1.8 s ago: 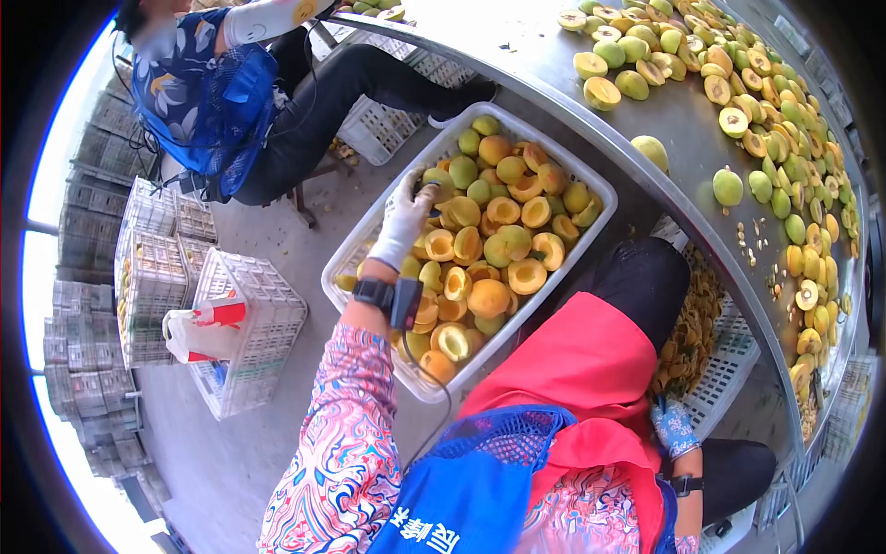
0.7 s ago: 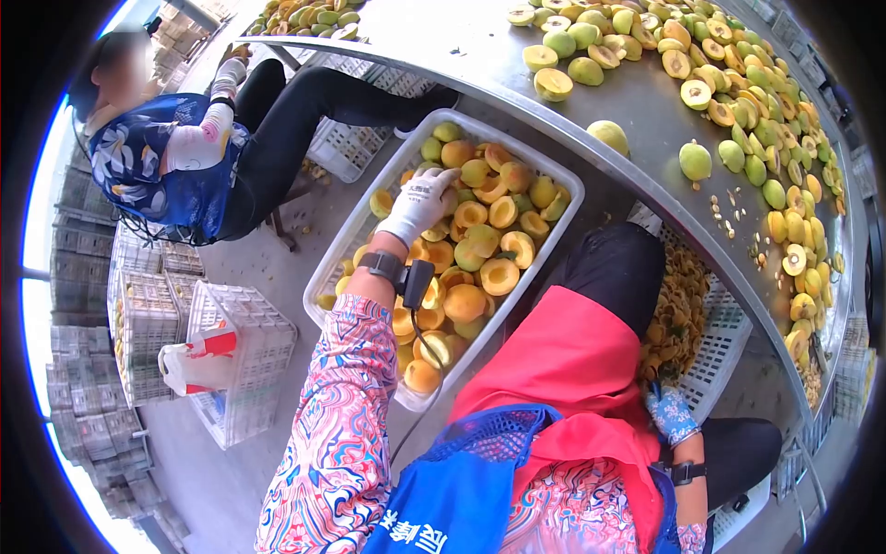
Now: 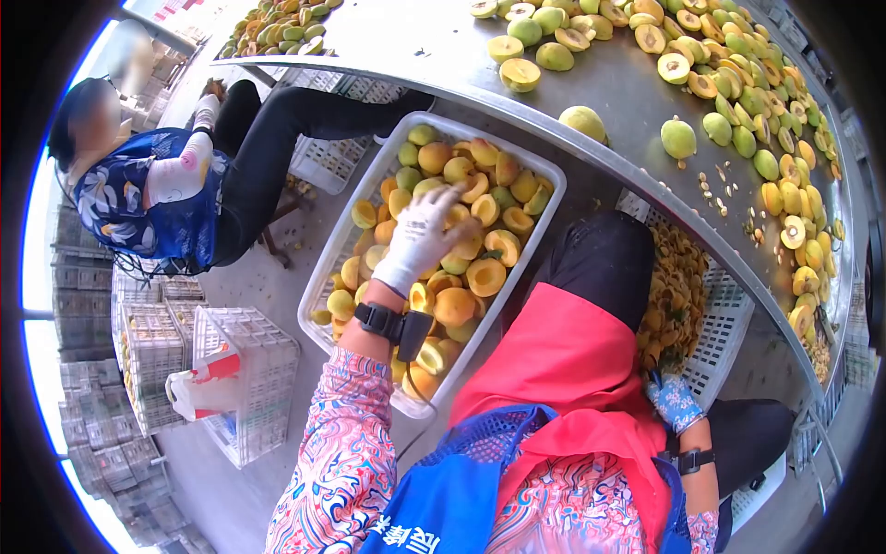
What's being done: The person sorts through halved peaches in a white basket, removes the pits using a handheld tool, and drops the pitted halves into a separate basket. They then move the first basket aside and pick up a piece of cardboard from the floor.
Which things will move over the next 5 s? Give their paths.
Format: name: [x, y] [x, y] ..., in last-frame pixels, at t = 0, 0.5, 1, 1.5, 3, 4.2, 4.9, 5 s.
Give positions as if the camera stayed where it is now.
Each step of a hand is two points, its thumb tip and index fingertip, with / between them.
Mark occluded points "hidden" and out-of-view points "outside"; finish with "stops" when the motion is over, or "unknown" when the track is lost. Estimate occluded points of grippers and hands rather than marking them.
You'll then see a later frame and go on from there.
left hand: [471, 225]/[464, 187] [490, 193]/[473, 157] [492, 187]/[484, 166] [518, 255]/[507, 234] [430, 282]/[430, 269] [447, 375]/[443, 344] [346, 318]/[326, 300] [345, 304]/[323, 286]

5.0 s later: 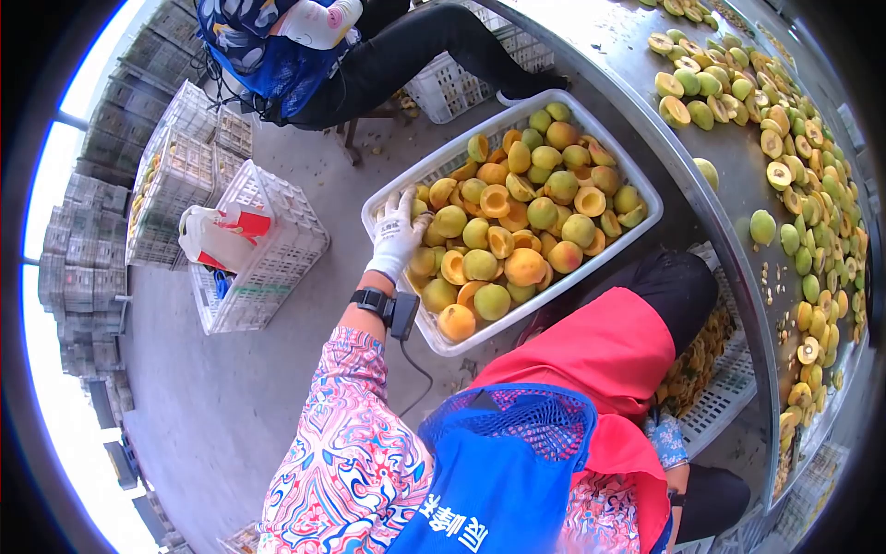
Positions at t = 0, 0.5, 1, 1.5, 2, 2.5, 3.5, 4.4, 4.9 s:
white plastic basket of peach halves: [509, 219] [509, 219] [509, 219] [509, 219] [509, 219] [524, 208] [515, 194] [512, 184] [497, 185]
blue-handled pitting tool: hidden [707, 382] hidden hidden hidden [623, 234] [616, 209] [614, 217] hidden
left hand: [425, 216]/[412, 189] [444, 192]/[429, 163] [482, 162]/[484, 142] [511, 157]/[517, 142] [559, 167]/[564, 139] [463, 127]/[449, 130] [454, 112]/[445, 115] [459, 108]/[447, 112] [471, 171]/[472, 149]
right hand: [645, 418]/[651, 415] [702, 357]/[701, 358] [659, 261]/[656, 268] [640, 234]/[635, 250] [633, 212]/[626, 234] [621, 189]/[616, 224] [608, 178]/[614, 178] [608, 187]/[613, 187] [660, 240]/[659, 245]

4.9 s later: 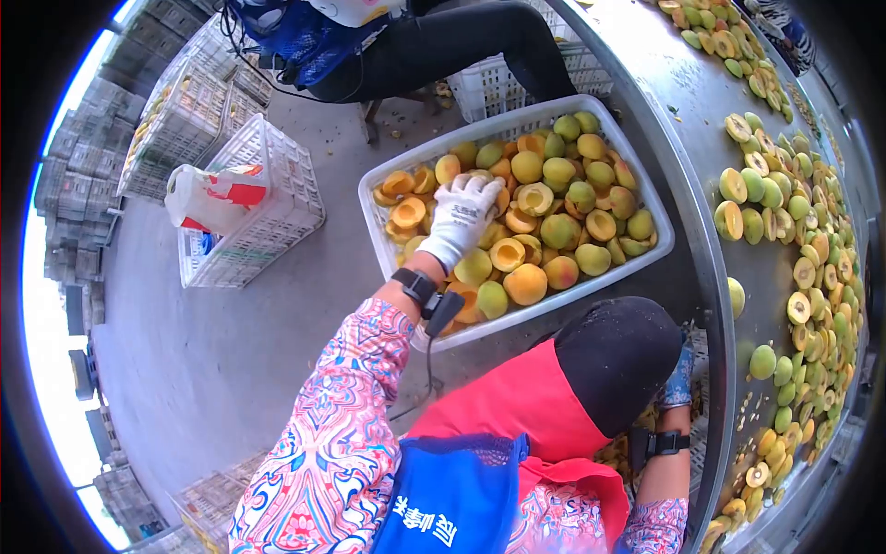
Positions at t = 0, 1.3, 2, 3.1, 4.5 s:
blue-handled pitting tool: hidden [644, 459] [641, 481] [637, 476] [637, 462]
left hand: [492, 208]/[500, 183] [485, 194]/[485, 168] [454, 268]/[460, 239] [425, 210]/[426, 185] [396, 182]/[396, 166]
right hand: [662, 330]/[659, 333] [649, 435]/[648, 438] [648, 457]/[646, 457] [634, 462]/[632, 466] [620, 457]/[620, 464]

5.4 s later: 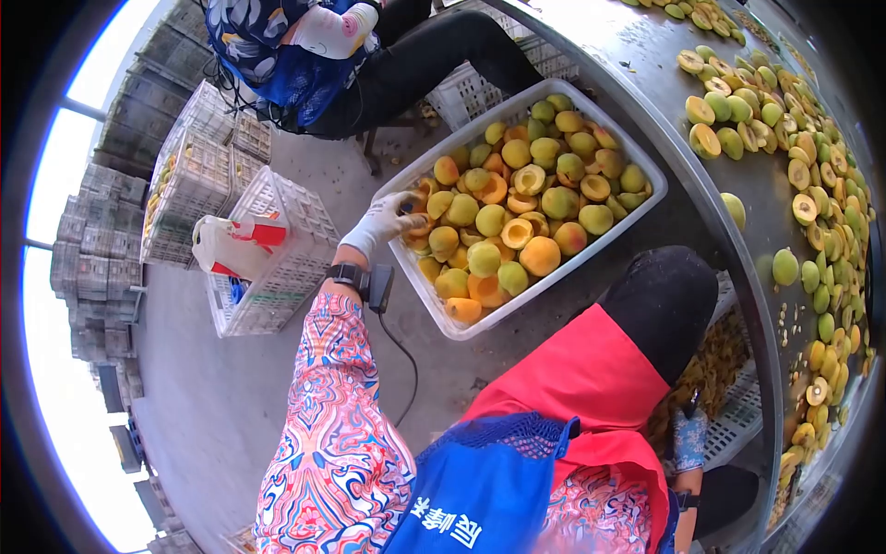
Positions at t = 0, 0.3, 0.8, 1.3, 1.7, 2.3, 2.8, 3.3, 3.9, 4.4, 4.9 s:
white plastic basket of peach halves: [516, 208] [515, 208] [517, 205] [523, 206] [523, 207] [536, 189] stops
blue-handled pitting tool: [691, 407] [689, 409] [691, 408] [689, 409] [689, 412] [689, 417] [684, 416] [688, 423] [693, 434] [708, 435] [750, 425]
left hand: [422, 222]/[419, 199] [416, 217]/[415, 209] [415, 198]/[413, 192] [445, 216]/[439, 198] [444, 207]/[440, 186] [483, 295]/[494, 263] [489, 304]/[493, 280] [561, 242]/[556, 214] [589, 200]/[573, 164] [615, 199]/[602, 164] [773, 159]/[774, 126]
right hand: [675, 409]/[677, 412] [675, 406]/[677, 408] [675, 411]/[682, 408] [675, 411]/[678, 411] [676, 411]/[680, 414] [675, 421]/[679, 419] [670, 419]/[676, 415] [677, 423]/[680, 422] [674, 435]/[687, 433] [693, 433]/[703, 433] [741, 437]/[744, 425]

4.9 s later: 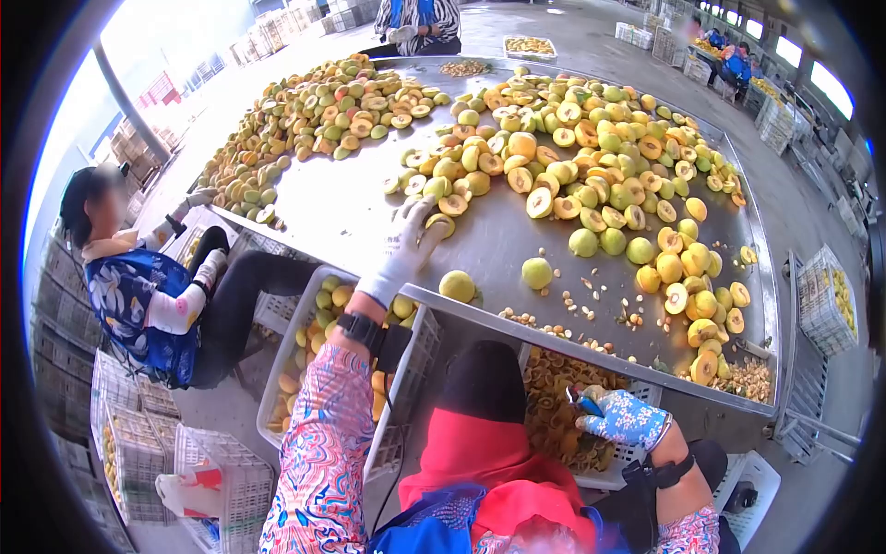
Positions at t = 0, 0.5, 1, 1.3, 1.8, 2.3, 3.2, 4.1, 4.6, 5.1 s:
blue-handled pitting tool: [587, 404] [613, 379] [623, 377] [624, 360] [622, 362] [652, 339] hidden [674, 330] [683, 354] [697, 364]
yellow peach half: hidden hidden hidden hidden hidden hidden hidden [675, 262] [676, 334] [663, 349]
red-blushed peach half: hidden [500, 190] [500, 190] [562, 235] [550, 273] stops
left hand: [439, 229]/[429, 201] [533, 234]/[520, 222] [521, 151]/[500, 151] [586, 207]/[571, 195] [602, 182]/[592, 160] [483, 129]/[464, 110] [593, 120]/[580, 114] [665, 282]/[691, 247] [658, 372]/[695, 305] [676, 288]/[671, 268]
right hand: [580, 422]/[587, 406] [605, 395]/[599, 376] [618, 390]/[603, 377] [623, 372]/[608, 363] [626, 380]/[608, 365] [650, 353]/[627, 355] [644, 324]/[626, 325] [673, 325]/[649, 321] [675, 346]/[670, 343] [691, 357]/[687, 354]

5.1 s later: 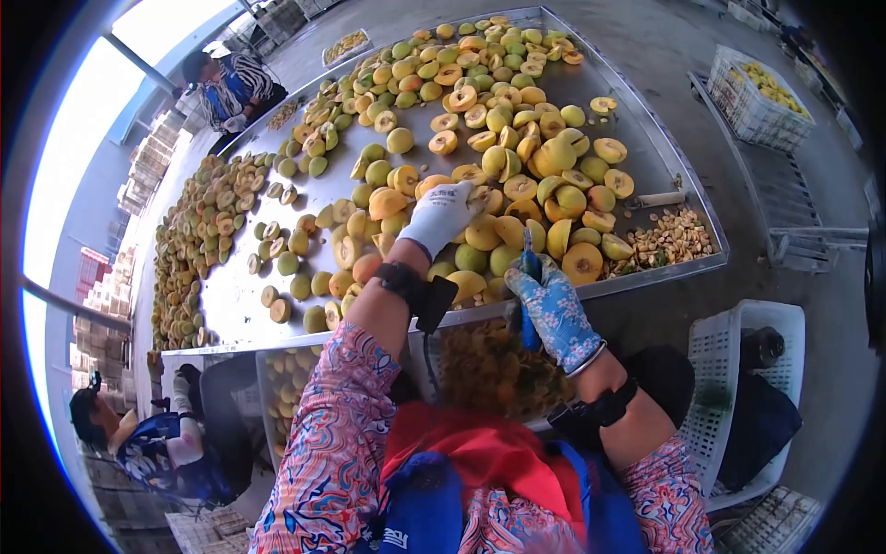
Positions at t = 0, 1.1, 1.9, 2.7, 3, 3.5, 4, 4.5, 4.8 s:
blue-handled pitting tool: [530, 277] [485, 319] [452, 345] [454, 399] [440, 417] [460, 424] [495, 387] [470, 370] [445, 353]
yellow-green peach half: [478, 202] [450, 323] [430, 345] [420, 359] [396, 395] [316, 475] hidden hidden hidden
orange peach half with pit: hidden [408, 273] [408, 273] [408, 273] [408, 273] [408, 273] [408, 273] [400, 269] [401, 316]
left hand: [487, 204]/[477, 187] [449, 316]/[455, 299] [413, 330]/[426, 312] [411, 351]/[427, 333] [383, 388]/[406, 372] [334, 468]/[311, 465] [322, 349]/[312, 332] [385, 272]/[379, 251] [384, 328]/[386, 302]
right hand: [509, 276]/[511, 273] [471, 338]/[477, 328] [443, 384]/[448, 368] [446, 376]/[440, 401] [434, 401]/[436, 423] [446, 423]/[456, 430] [489, 399]/[501, 390] [464, 391]/[469, 370] [432, 373]/[440, 355]

